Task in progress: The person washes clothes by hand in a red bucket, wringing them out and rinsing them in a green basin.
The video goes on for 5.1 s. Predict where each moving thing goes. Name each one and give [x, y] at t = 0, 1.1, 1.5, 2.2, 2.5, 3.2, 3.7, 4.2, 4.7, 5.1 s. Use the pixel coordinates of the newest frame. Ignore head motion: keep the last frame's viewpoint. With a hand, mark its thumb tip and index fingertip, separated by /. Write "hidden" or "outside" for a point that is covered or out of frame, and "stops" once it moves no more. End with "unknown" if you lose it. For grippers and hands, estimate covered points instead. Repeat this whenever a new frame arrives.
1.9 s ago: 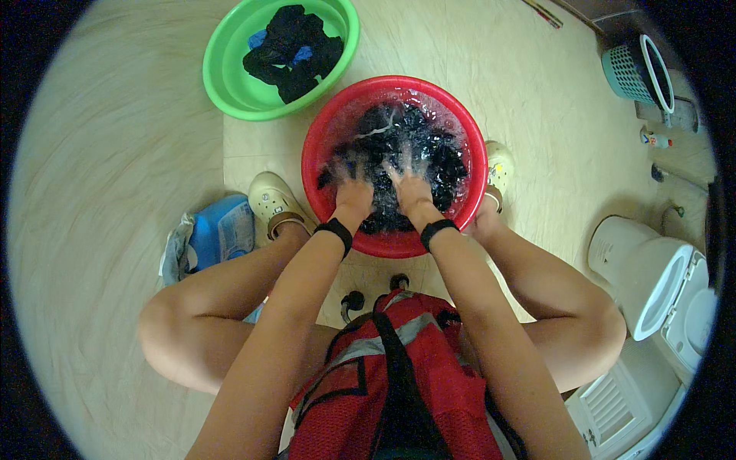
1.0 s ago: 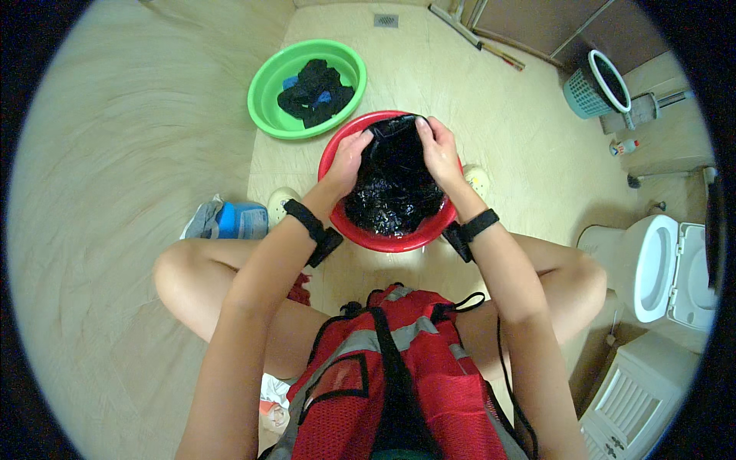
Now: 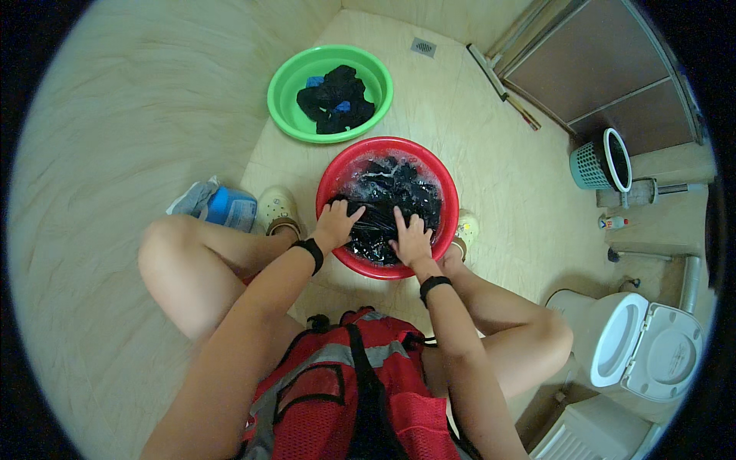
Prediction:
plain black garment: [375, 228] [390, 209] [418, 184] [422, 153] [413, 175] [417, 201] [426, 203] [412, 230] [409, 233] [409, 205]
left hand: [346, 236]/[365, 208] [388, 179]/[385, 173] [433, 196]/[406, 121] [388, 124]/[399, 125] [431, 143]/[431, 129] [418, 175]/[460, 125] [385, 182]/[454, 88] [404, 190]/[407, 174] [385, 205]/[382, 193] [386, 204]/[384, 191]
right hand: [392, 245]/[399, 208] [399, 195]/[405, 180] [435, 148]/[428, 146] [558, 189]/[553, 184] [460, 189]/[472, 170] [399, 195]/[394, 173] [410, 192]/[394, 175] [387, 220]/[382, 185] [392, 218]/[405, 197] [409, 189]/[415, 169]

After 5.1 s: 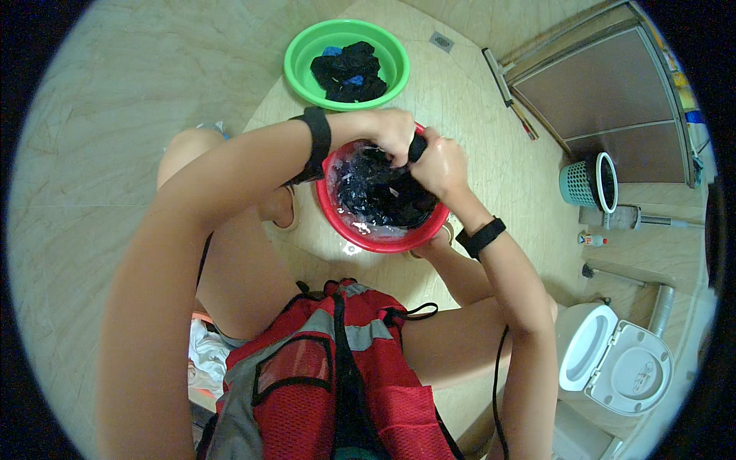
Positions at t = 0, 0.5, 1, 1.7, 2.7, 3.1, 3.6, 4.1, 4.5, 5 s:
plain black garment: [414, 172] [446, 129] [448, 123] [449, 95] [406, 84] [422, 95] [432, 101] [427, 117] [431, 115] [443, 125]
left hand: [394, 167]/[393, 155] [461, 180]/[467, 150] [474, 130]/[468, 115] [453, 64]/[449, 72] [433, 92]/[429, 96] [446, 130]/[422, 120] [447, 129]/[431, 117] [439, 136]/[438, 127] [427, 150]/[427, 133] [429, 166]/[425, 152]
right hand: [417, 157]/[425, 141] [437, 95]/[445, 103] [439, 75]/[472, 63] [447, 105]/[453, 99] [420, 115]/[464, 85] [419, 148]/[423, 144] [418, 155]/[416, 150] [478, 108]/[434, 110] [451, 105]/[433, 111] [443, 126]/[423, 126]

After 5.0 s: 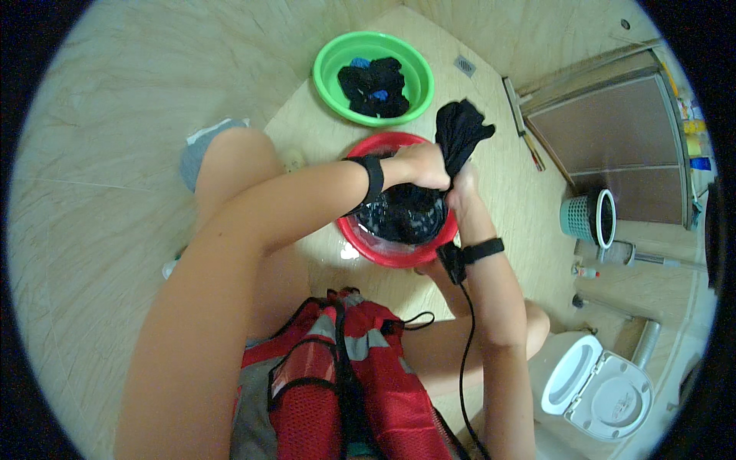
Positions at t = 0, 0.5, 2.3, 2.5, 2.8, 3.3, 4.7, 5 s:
plain black garment: [455, 147] [384, 91] [361, 93] stops
black shorts with white drawstring: [403, 216] [403, 216] [403, 216] [403, 216] [403, 216] [391, 200] [395, 133] [394, 164]
green plastic basin: [374, 78] [374, 78] [374, 78] [374, 78] [374, 78] [374, 78] [360, 86] [359, 87]
left hand: [439, 184]/[436, 171] [373, 105]/[372, 69] [459, 132]/[469, 138] [464, 154]/[473, 158] [455, 210]/[461, 212] [425, 260]/[426, 257] [429, 207]/[434, 210] [420, 239]/[423, 243]
right hand: [456, 148]/[437, 146] [430, 100]/[413, 117] unknown

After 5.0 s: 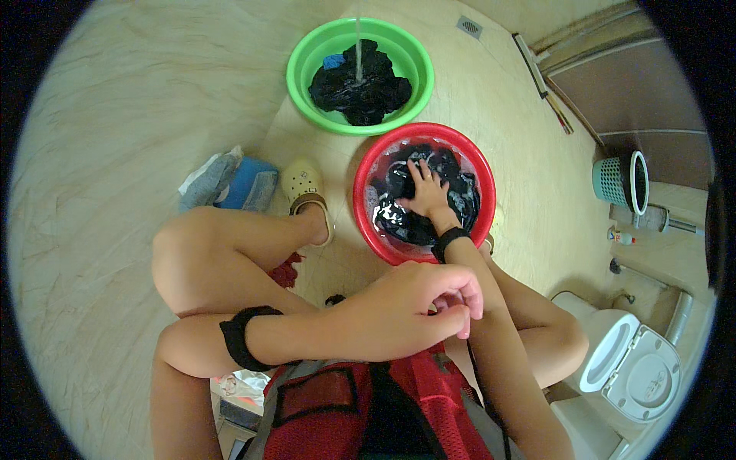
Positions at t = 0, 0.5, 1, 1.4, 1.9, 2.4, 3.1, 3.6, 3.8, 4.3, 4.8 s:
black shorts with white drawstring: [425, 198] [459, 228] [530, 441] [553, 358] [544, 329] [469, 216] [471, 199] [627, 398] [567, 372] [536, 278] [497, 237]
left hand: [466, 314]/[469, 315] [436, 295]/[437, 290] [437, 242]/[448, 184] [455, 227]/[461, 185] [428, 197]/[431, 176] [379, 223]/[398, 193] [380, 208]/[382, 190] [438, 201]/[458, 187] [479, 200]/[505, 184] [519, 201]/[553, 175] [394, 207]/[415, 183]
right hand: [402, 201]/[413, 163] [421, 228]/[420, 216] [497, 214]/[499, 208] [596, 239]/[595, 231] [506, 204]/[512, 199] [435, 239]/[444, 208] [433, 225]/[438, 208] [435, 197]/[438, 183] [475, 185]/[472, 176] [523, 180]/[522, 175] [432, 232]/[440, 189]

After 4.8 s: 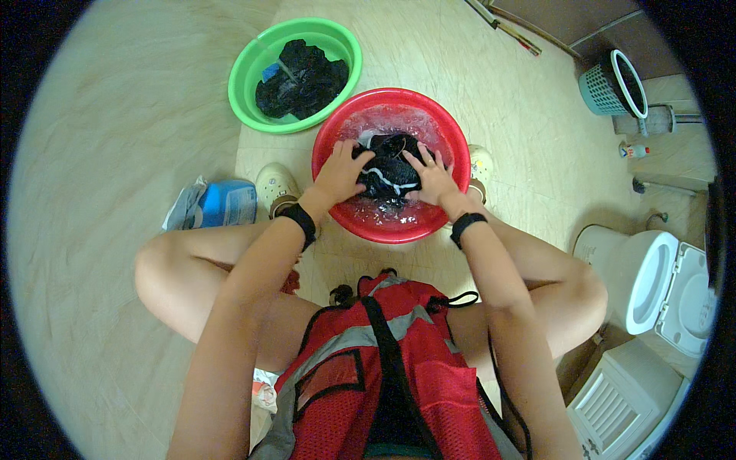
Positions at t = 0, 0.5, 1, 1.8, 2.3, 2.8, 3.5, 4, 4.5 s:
black shorts with white drawstring: [389, 168] [387, 185] [382, 179] [375, 168] [376, 167] [398, 134] [391, 172] [393, 187] [383, 179]
left hand: [359, 185]/[370, 154] [360, 191]/[366, 180] [351, 196]/[356, 180] [303, 151]/[293, 139] unknown
right hand: [410, 197]/[403, 152] [410, 199]/[403, 182] [416, 203]/[409, 185] [464, 154]/[460, 150] unknown

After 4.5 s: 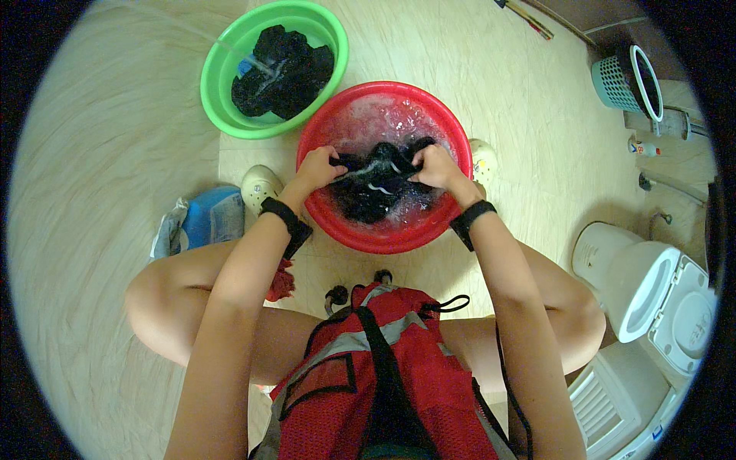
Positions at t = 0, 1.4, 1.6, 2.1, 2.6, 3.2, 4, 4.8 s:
black shorts with white drawstring: [377, 179] [372, 193] [371, 199] [407, 172] [419, 171] [402, 180] [390, 190] [384, 206]
left hand: [345, 174]/[338, 163] [356, 176]/[365, 156] [369, 179]/[363, 140] [379, 130]/[399, 140] [398, 137]/[413, 150] [369, 208]/[375, 178] [362, 185]/[365, 170] [357, 127]/[382, 139]
right hand: [413, 180]/[415, 166] [370, 177]/[378, 156] [391, 160]/[388, 149] [420, 150]/[431, 147] [424, 131]/[436, 139] [401, 208]/[401, 162] [385, 176]/[375, 147] [367, 155]/[381, 170]

